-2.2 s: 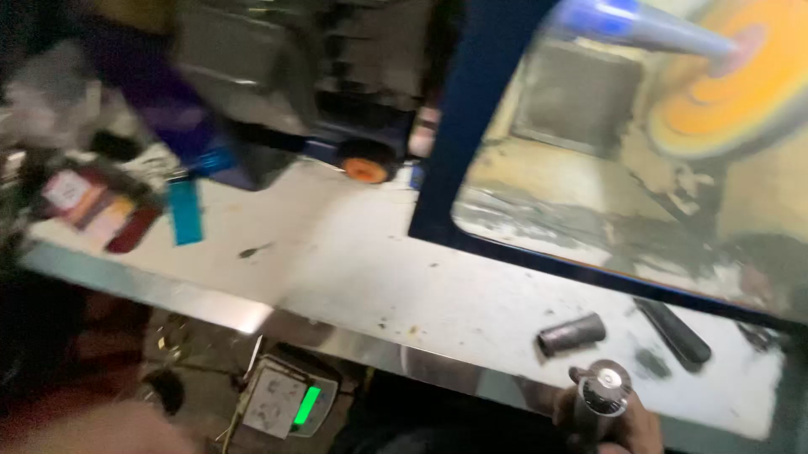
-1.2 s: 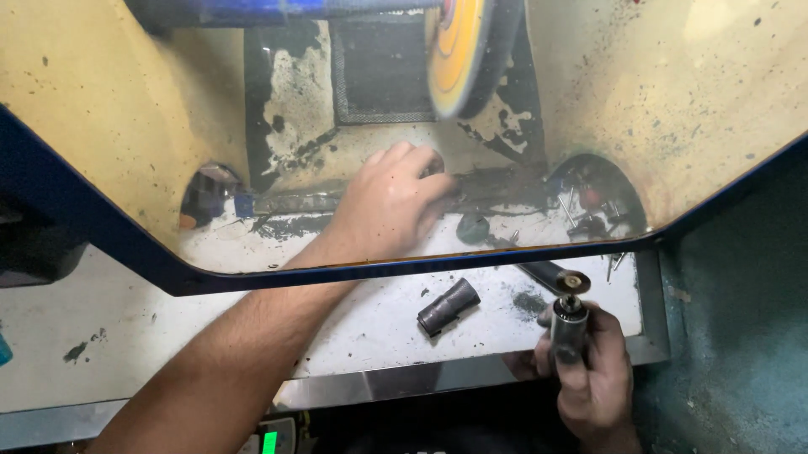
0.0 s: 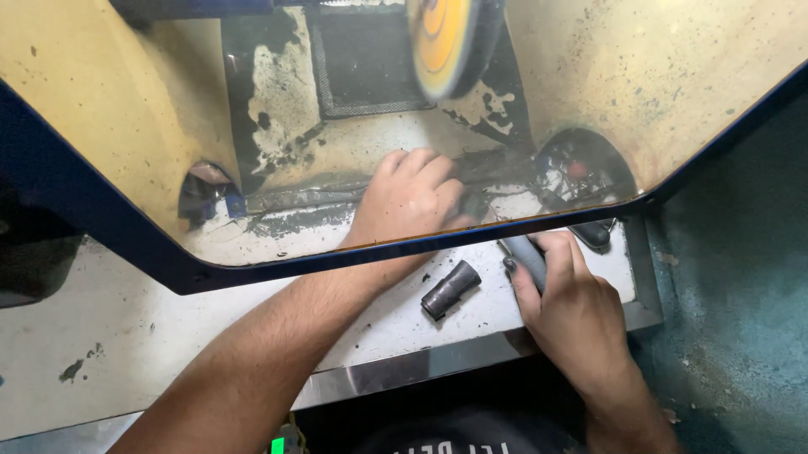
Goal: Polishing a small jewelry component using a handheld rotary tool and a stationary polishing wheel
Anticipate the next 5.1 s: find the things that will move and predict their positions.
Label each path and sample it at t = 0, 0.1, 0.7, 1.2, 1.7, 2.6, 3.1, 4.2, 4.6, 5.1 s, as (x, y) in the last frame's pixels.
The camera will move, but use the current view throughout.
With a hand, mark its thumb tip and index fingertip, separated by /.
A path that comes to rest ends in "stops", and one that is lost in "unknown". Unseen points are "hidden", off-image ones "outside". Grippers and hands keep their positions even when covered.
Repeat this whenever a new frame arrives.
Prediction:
gray handheld rotary tool: (526, 257) (531, 257) (537, 182) (516, 253) (492, 226) (481, 226) (476, 223) (486, 221) (477, 220) (466, 219)
small metal jewelry ring: hidden hidden (434, 192) (437, 200) (425, 190) (422, 193) (424, 192) (420, 188) (414, 188) (413, 186)
left hand: (471, 216)/(450, 203) (474, 219)/(451, 200) (410, 195)/(414, 182) (417, 202)/(446, 194) (410, 195)/(403, 194) (403, 198)/(397, 192) (403, 195)/(400, 192) (408, 186)/(415, 189) (404, 185)/(416, 161) (401, 187)/(413, 161)
right hand: (515, 272)/(535, 240) (518, 269)/(538, 239) (514, 212)/(546, 153) (505, 267)/(523, 247) (476, 238)/(492, 205) (476, 239)/(484, 211) (470, 232)/(480, 208) (480, 236)/(492, 205) (467, 230)/(479, 203) (449, 227)/(468, 204)

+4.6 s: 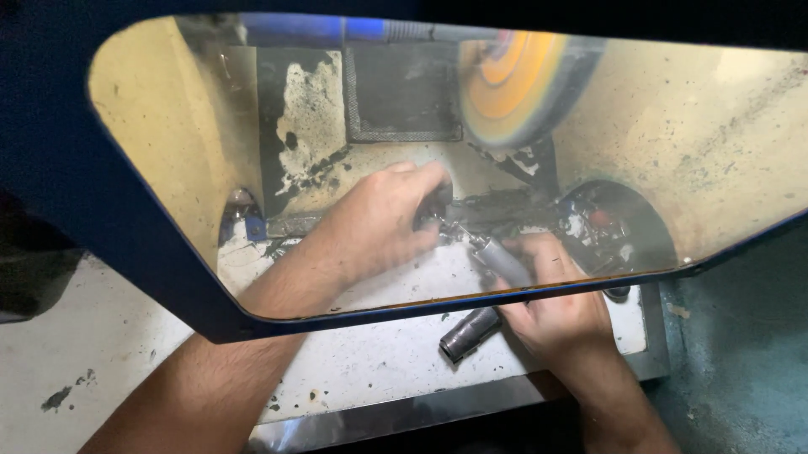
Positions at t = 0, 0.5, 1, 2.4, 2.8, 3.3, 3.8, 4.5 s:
right hand: (492, 272)/(506, 247) (475, 270)/(496, 248) (470, 270)/(495, 251) (472, 267)/(493, 249) (475, 270)/(496, 254) (481, 264)/(497, 242) stops

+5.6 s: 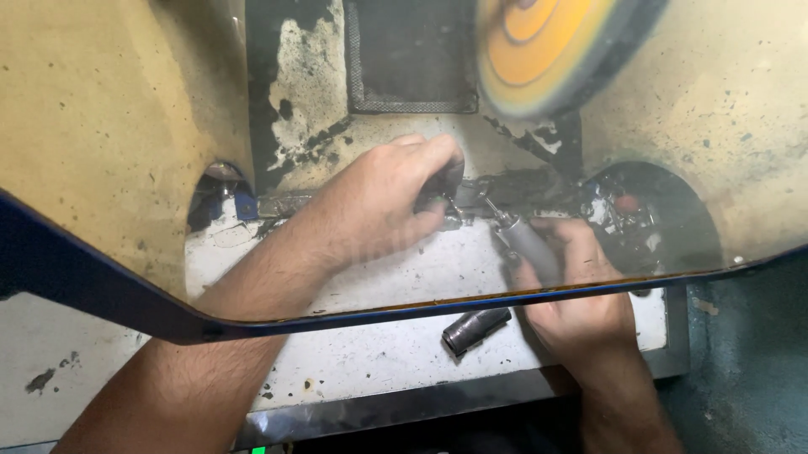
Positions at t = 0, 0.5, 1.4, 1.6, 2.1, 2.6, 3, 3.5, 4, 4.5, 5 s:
gray handheld rotary tool: (530, 247) (602, 263) (584, 279) (594, 237) (596, 218) (533, 262) (552, 253) (531, 254) (513, 252) stops
small metal jewelry ring: (451, 206) (468, 200) (480, 222) (483, 227) (469, 217) (470, 207) (469, 202) (470, 198) (463, 197) stops
left hand: (428, 203)/(445, 191) (450, 205)/(469, 191) (497, 255)/(502, 248) (460, 221)/(468, 225) (456, 221)/(453, 215) (468, 216)/(463, 204) (454, 217)/(458, 202) (418, 193)/(455, 187) (412, 195)/(451, 192) (447, 188)/(456, 191) (447, 187)/(453, 199)
right hand: (525, 262)/(538, 223) (581, 274)/(619, 242) (566, 280)/(599, 255) (540, 253)/(612, 193) (565, 232)/(623, 177) (513, 269)/(541, 243) (543, 270)/(562, 234) (517, 270)/(534, 229) (499, 266)/(519, 231) stops

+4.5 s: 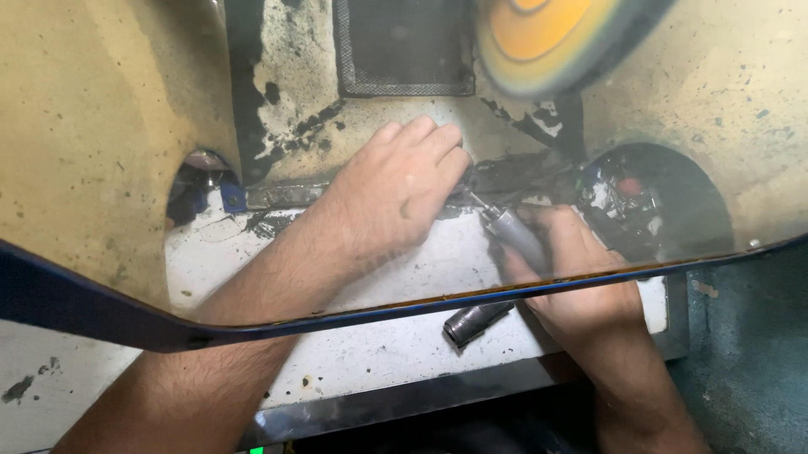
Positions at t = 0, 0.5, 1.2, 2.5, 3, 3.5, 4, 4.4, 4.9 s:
gray handheld rotary tool: (518, 238) (517, 240) (549, 240) (517, 234) (548, 237) (538, 232) (541, 224) (547, 247) (515, 234)
small metal jewelry ring: (465, 184) (463, 186) (470, 192) (470, 206) (472, 205) (465, 201) (461, 198) (441, 197) (454, 195)
left hand: (449, 172)/(456, 175) (449, 171)/(454, 184) (454, 191)/(451, 192) (444, 194)/(459, 205) (428, 197)/(445, 207) (435, 185)/(454, 193) (438, 193)/(457, 191) (447, 200)/(455, 194) (450, 194)/(457, 190)
right hand: (502, 251)/(521, 218) (503, 254)/(522, 219) (539, 244)/(558, 214) (510, 249)/(528, 216) (541, 247)/(558, 214) (518, 237)/(543, 202) (525, 230)/(546, 198) (551, 266)/(553, 224) (508, 249)/(520, 213)

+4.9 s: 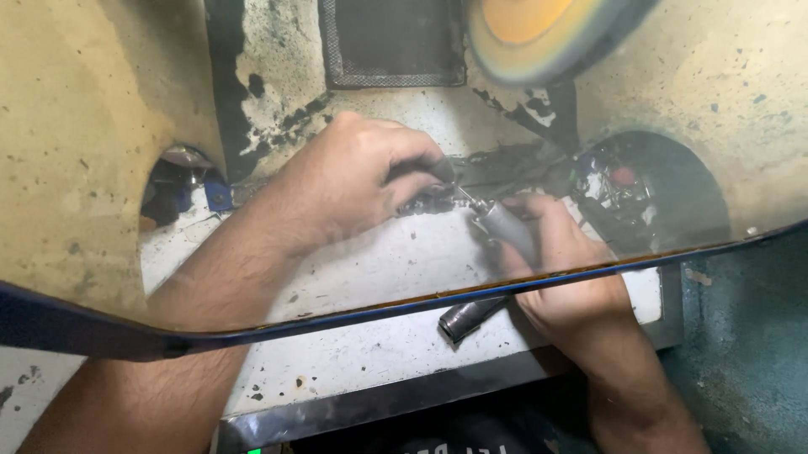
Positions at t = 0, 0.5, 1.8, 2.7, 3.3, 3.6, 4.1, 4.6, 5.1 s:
gray handheld rotary tool: (508, 228) (653, 163) hidden hidden hidden hidden hidden hidden hidden
small metal jewelry ring: (444, 189) (477, 148) (516, 107) (513, 118) (509, 117) (505, 113) (518, 129) (489, 95) (523, 109)
left hand: (440, 188)/(448, 184) (457, 148)/(479, 129) (522, 88)/(449, 103) (494, 117)/(452, 90) (494, 118)/(507, 108) (496, 124)/(505, 119) (501, 160)/(525, 153) (483, 86)/(489, 73) (519, 114)/(533, 110)
right hand: (501, 243)/(512, 206) (580, 173)/(599, 127) (535, 88)/(517, 81) (515, 116)/(510, 108) (501, 104)/(507, 123) (513, 79)/(497, 115) (498, 135)/(488, 142) (478, 117)/(483, 129) (500, 121)/(476, 145)

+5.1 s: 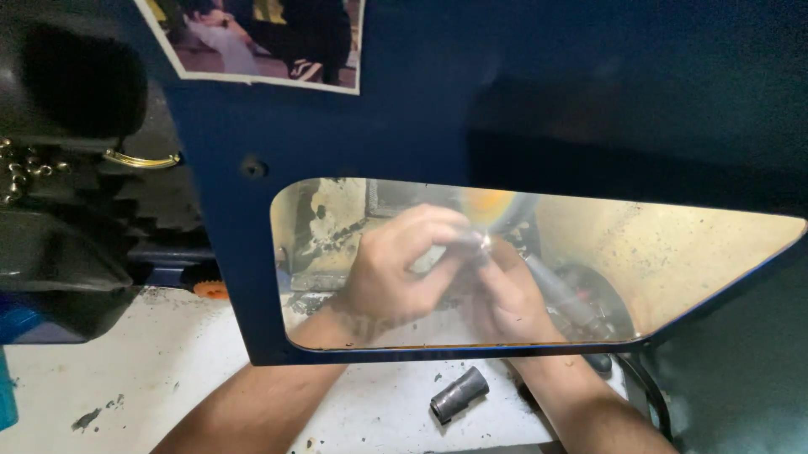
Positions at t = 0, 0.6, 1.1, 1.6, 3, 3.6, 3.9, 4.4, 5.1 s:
small metal jewelry ring: (485, 243) (492, 265) (484, 242) (482, 253) (474, 239) (484, 247) (484, 246) (485, 256) (477, 241)
left hand: (477, 246)/(481, 245) (492, 285)/(491, 285) (479, 258)/(480, 251) (473, 256)/(471, 245) (468, 239)/(465, 243) (472, 245)/(475, 245) (480, 251)/(480, 249) (478, 262)/(475, 255) (469, 239)/(469, 239)
right hand: (476, 248)/(462, 261) (494, 268)/(476, 266) (488, 235)/(461, 250) (480, 259)/(486, 248) (470, 237)/(474, 232) (476, 237)/(481, 232) (481, 244)/(487, 238) (484, 261)/(485, 252) (470, 231)/(471, 247)

